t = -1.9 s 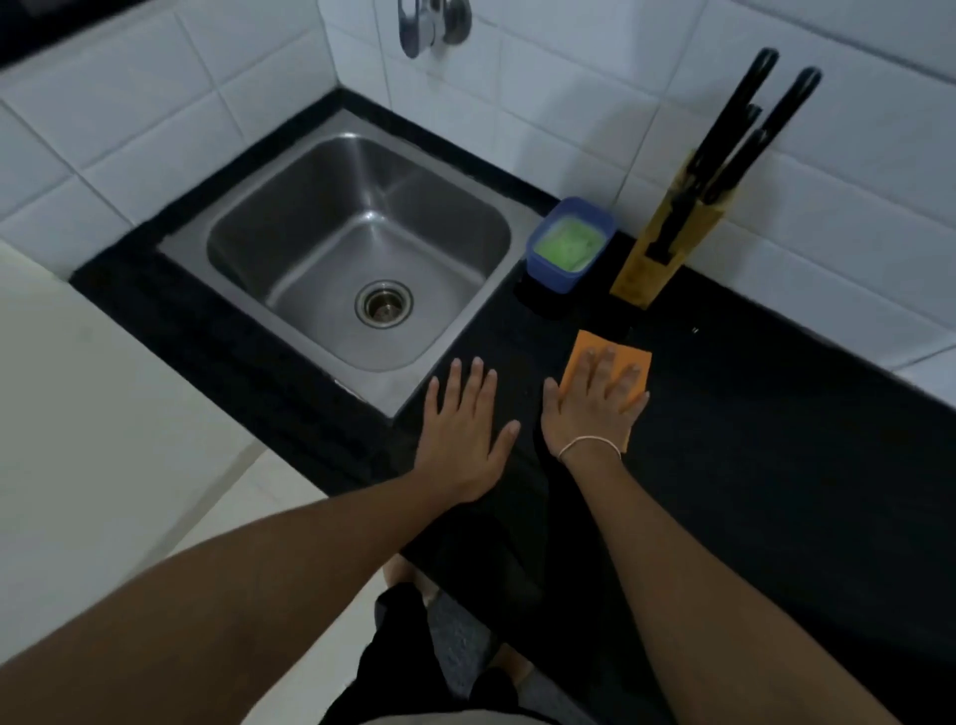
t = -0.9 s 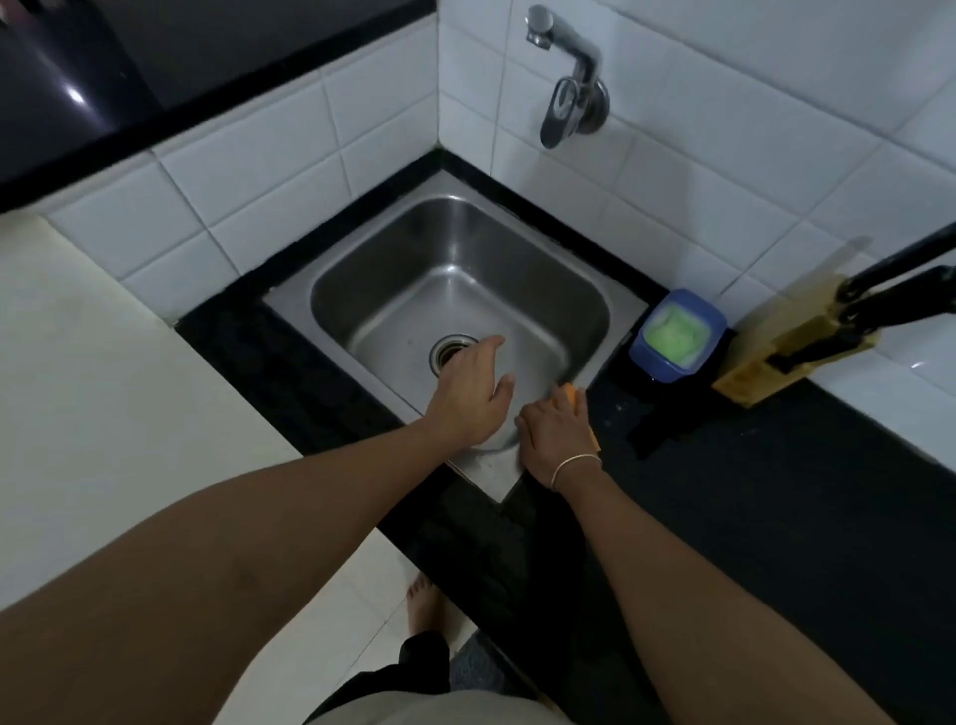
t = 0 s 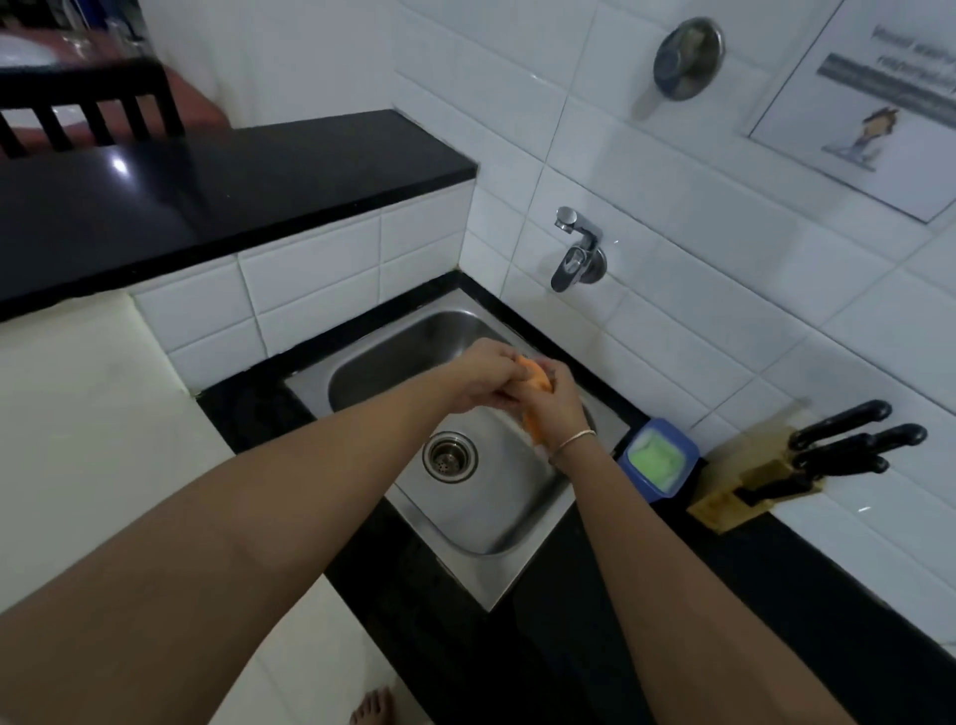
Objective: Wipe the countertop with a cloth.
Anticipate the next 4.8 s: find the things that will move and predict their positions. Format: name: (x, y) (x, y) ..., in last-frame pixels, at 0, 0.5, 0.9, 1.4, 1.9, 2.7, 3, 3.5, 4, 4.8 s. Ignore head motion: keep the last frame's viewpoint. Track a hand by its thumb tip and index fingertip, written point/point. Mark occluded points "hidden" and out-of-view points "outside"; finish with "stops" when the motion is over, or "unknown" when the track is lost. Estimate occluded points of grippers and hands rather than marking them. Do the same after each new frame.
orange cloth: (533, 392) (555, 390) (548, 384) hidden hidden (710, 514) (750, 599) outside outside outside
left hand: (527, 375)/(528, 379) (554, 376)/(554, 378) (505, 360)/(511, 349) (493, 347)/(505, 336) (488, 358)/(500, 343) (709, 490)/(705, 463) (768, 554)/(757, 538) outside outside outside
right hand: (506, 383)/(531, 363) (574, 360)/(528, 357) (541, 360)/(535, 361) (543, 348)/(536, 365) (549, 351)/(548, 371) (704, 489)/(658, 495) (777, 584)/(758, 581) outside outside outside

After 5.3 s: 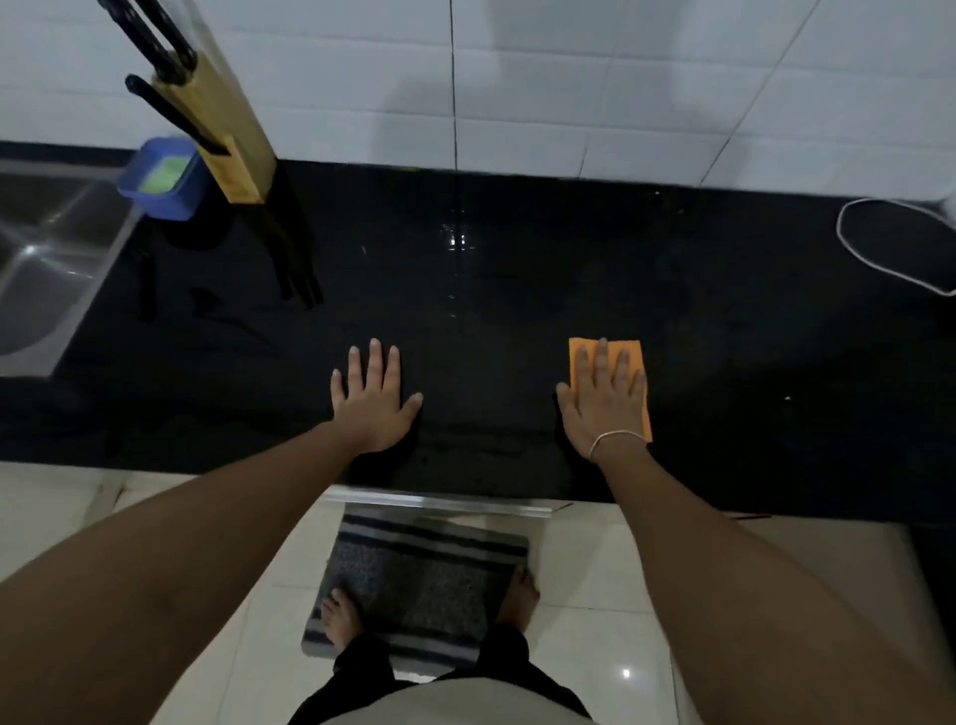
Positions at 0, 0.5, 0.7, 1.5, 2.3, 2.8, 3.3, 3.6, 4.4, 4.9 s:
orange cloth: (609, 386) (466, 429) (346, 423) (360, 411) (283, 312) (417, 307) (329, 240) (320, 293) (356, 186) (309, 229)
left hand: (420, 395)/(391, 351) (312, 361)/(306, 327) (204, 342)/(194, 320) (252, 323)/(240, 292) (189, 298)/(175, 280) (242, 322)/(231, 294) (226, 308)/(203, 279) (229, 307)/(209, 277) stops
right hand: (564, 387)/(589, 350) (397, 425)/(443, 392) (260, 422)/(317, 387) (309, 434)/(322, 390) (222, 340)/(230, 290) (367, 315)/(385, 284) (269, 246)/(291, 216) (278, 315)/(285, 284) (294, 195)/(329, 173) (259, 238)/(271, 208)

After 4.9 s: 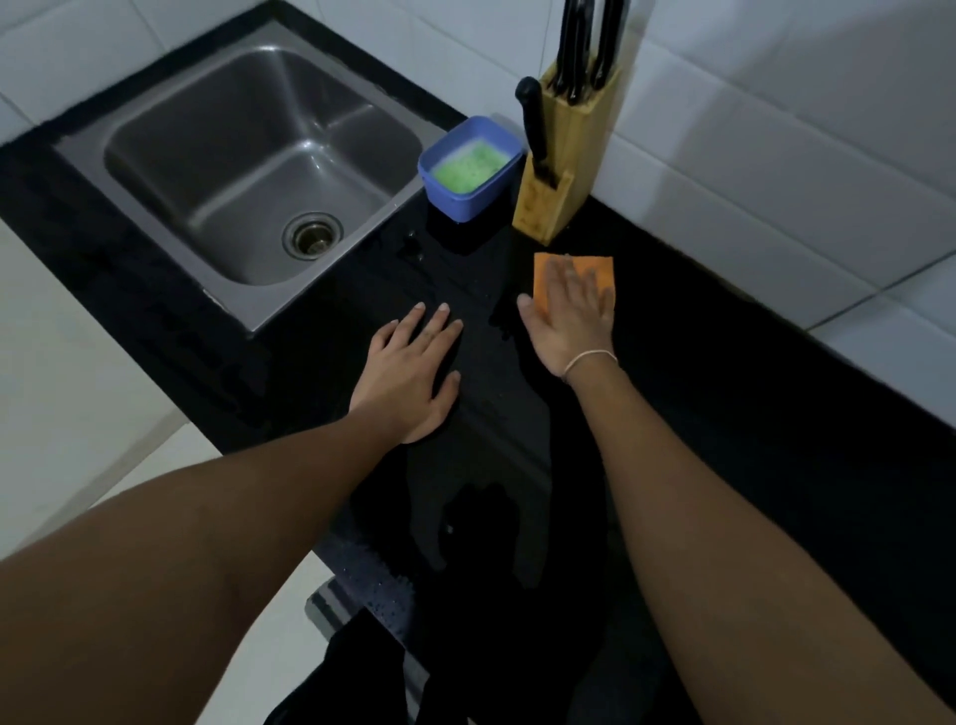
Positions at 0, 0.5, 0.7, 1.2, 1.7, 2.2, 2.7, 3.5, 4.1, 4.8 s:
orange cloth: (574, 296) (571, 301) (565, 300) (552, 309) (552, 309) (552, 309) (552, 309) (557, 297) (605, 291) (595, 254)
wooden knife block with knives: (565, 160) (565, 160) (565, 160) (567, 151) (603, 135) (737, 226) (742, 257) (737, 265) stops
left hand: (457, 371)/(452, 320) (455, 370)/(452, 319) (454, 372)/(450, 321) (452, 373)/(448, 324) (457, 373)/(454, 321) (455, 372)/(451, 324) (456, 371)/(450, 321) (455, 367)/(452, 316) (446, 318)/(452, 284) (483, 202)/(444, 100)
right hand: (524, 300)/(554, 264) (572, 346)/(566, 337) (562, 341)/(553, 336) (493, 173)/(605, 141) (552, 122)/(634, 114) (693, 220)/(799, 209) (694, 254)/(797, 256) (525, 286)/(561, 254) (572, 260)/(625, 253) (553, 233)/(599, 218)

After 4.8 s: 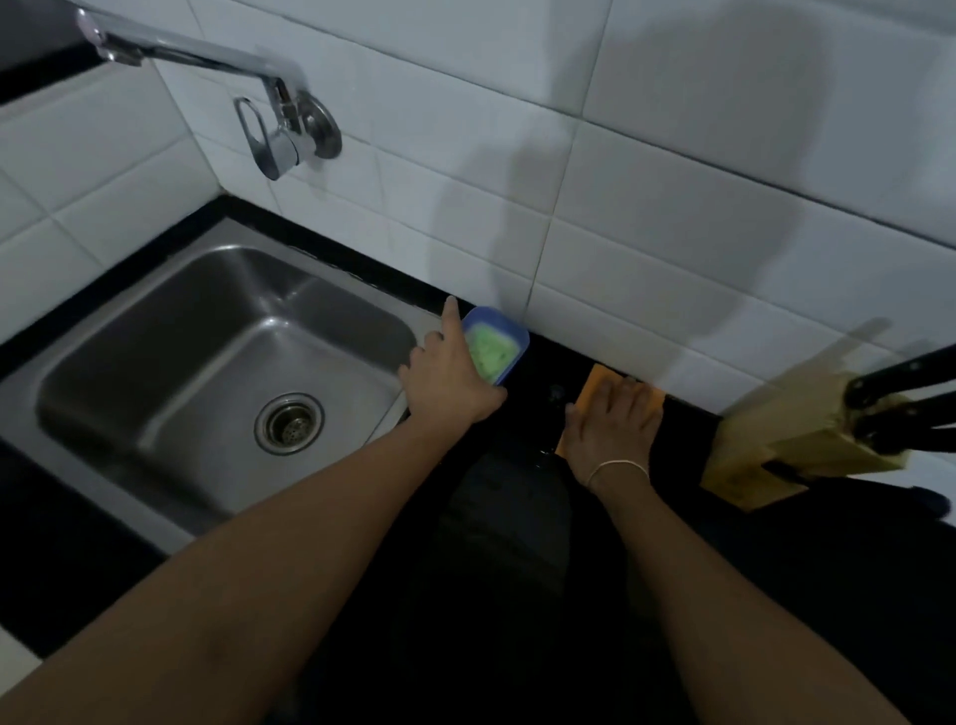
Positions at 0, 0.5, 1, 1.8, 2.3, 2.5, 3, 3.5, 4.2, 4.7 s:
orange cloth: (612, 414) (482, 359) (441, 404) (524, 377) (493, 451) (398, 460) (520, 404) (607, 433) (536, 508) (468, 506)
blue soap dish with green soap: (487, 351) (364, 326) (336, 342) (356, 358) (349, 360) (335, 352) (378, 337) (471, 341) (476, 350) (476, 350)
left hand: (504, 398)/(447, 303) (395, 358)/(312, 285) (370, 376)/(279, 301) (389, 396)/(297, 323) (376, 400)/(290, 325) (368, 393)/(280, 317) (408, 374)/(330, 299) (488, 383)/(438, 307) (314, 438)/(265, 396) (180, 580)/(137, 532)
right hand: (574, 409)/(613, 383) (453, 366)/(454, 328) (404, 429)/(402, 389) (493, 383)/(503, 342) (440, 461)/(471, 414) (338, 484)/(355, 432) (481, 410)/(500, 364) (574, 434)/(594, 386) (487, 533)/(515, 471) (421, 538)/(442, 472)

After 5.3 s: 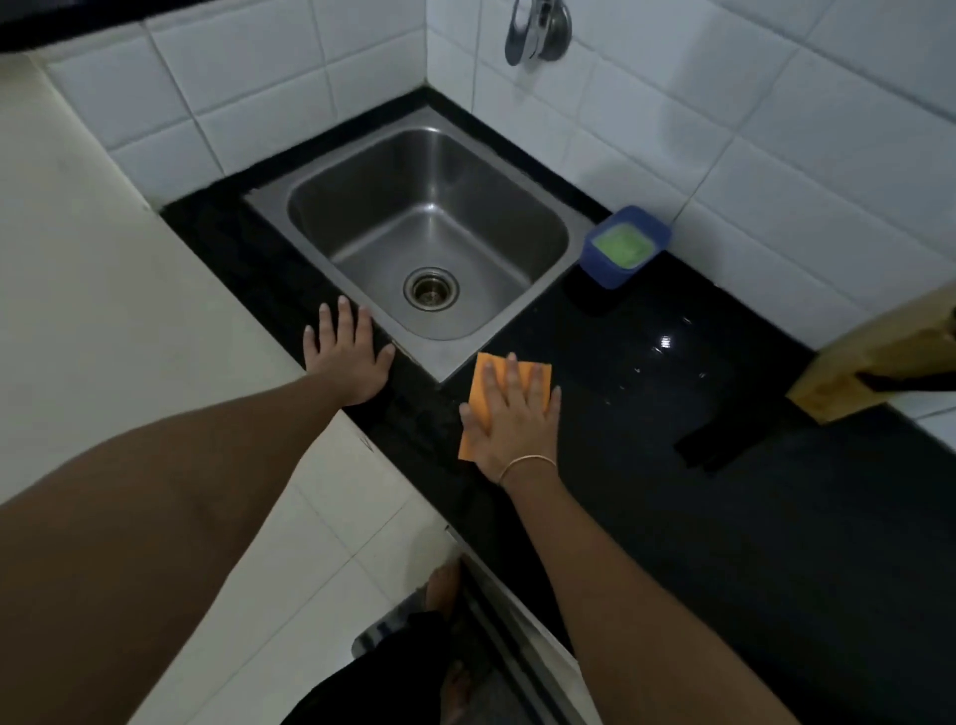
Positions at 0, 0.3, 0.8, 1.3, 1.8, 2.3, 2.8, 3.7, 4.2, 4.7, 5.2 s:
orange cloth: (505, 404) (555, 417) (433, 410) (358, 325) (347, 333) (338, 320) (272, 251) (383, 214) (446, 61) (479, 41) (468, 60)
left hand: (389, 345)/(360, 307) (390, 343)/(363, 304) (375, 333)/(350, 294) (284, 271)/(282, 237) (287, 277)/(284, 239) (283, 264)/(276, 228) (229, 163)/(247, 158) (391, 144)/(399, 166) (439, 0)/(453, 23) (464, 42)/(465, 50) outside
right hand: (467, 410)/(491, 368) (521, 413)/(555, 376) (390, 393)/(445, 376) (325, 293)/(382, 298) (321, 323)/(349, 283) (310, 348)/(278, 319) (227, 253)/(231, 229) (373, 182)/(392, 169) outside/(430, 38) (499, 6)/(468, 25) (478, 23)/(458, 44)

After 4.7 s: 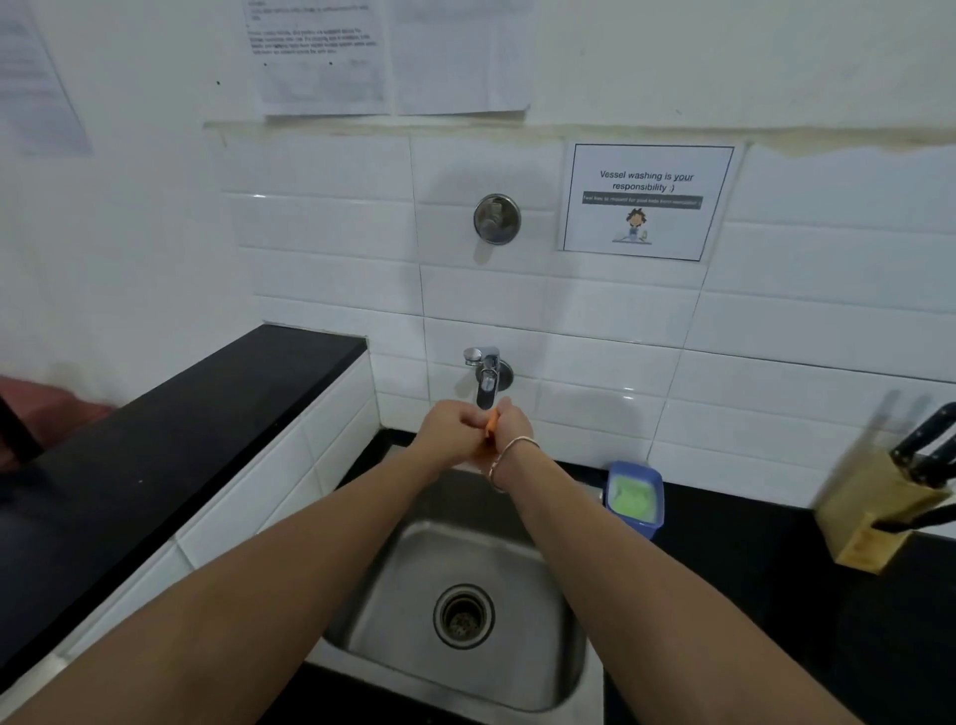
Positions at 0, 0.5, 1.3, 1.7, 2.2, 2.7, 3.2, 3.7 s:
orange cloth: (491, 425) (482, 437) (461, 458) (451, 469) (429, 487) (406, 477) (388, 456) (359, 469)
left hand: (484, 432)/(489, 438) (434, 405)/(456, 407) (433, 436)/(451, 430) (422, 451)/(432, 447) (414, 471)/(421, 467) (399, 462)/(405, 472) (359, 497)/(374, 504) (347, 520)/(353, 526)
right hand: (496, 398)/(469, 413) (478, 410)/(472, 430) (470, 427)/(466, 440) (447, 446)/(431, 458) (419, 455)/(405, 483) (412, 462)/(409, 463) (409, 434)/(409, 439) (349, 498)/(351, 502)

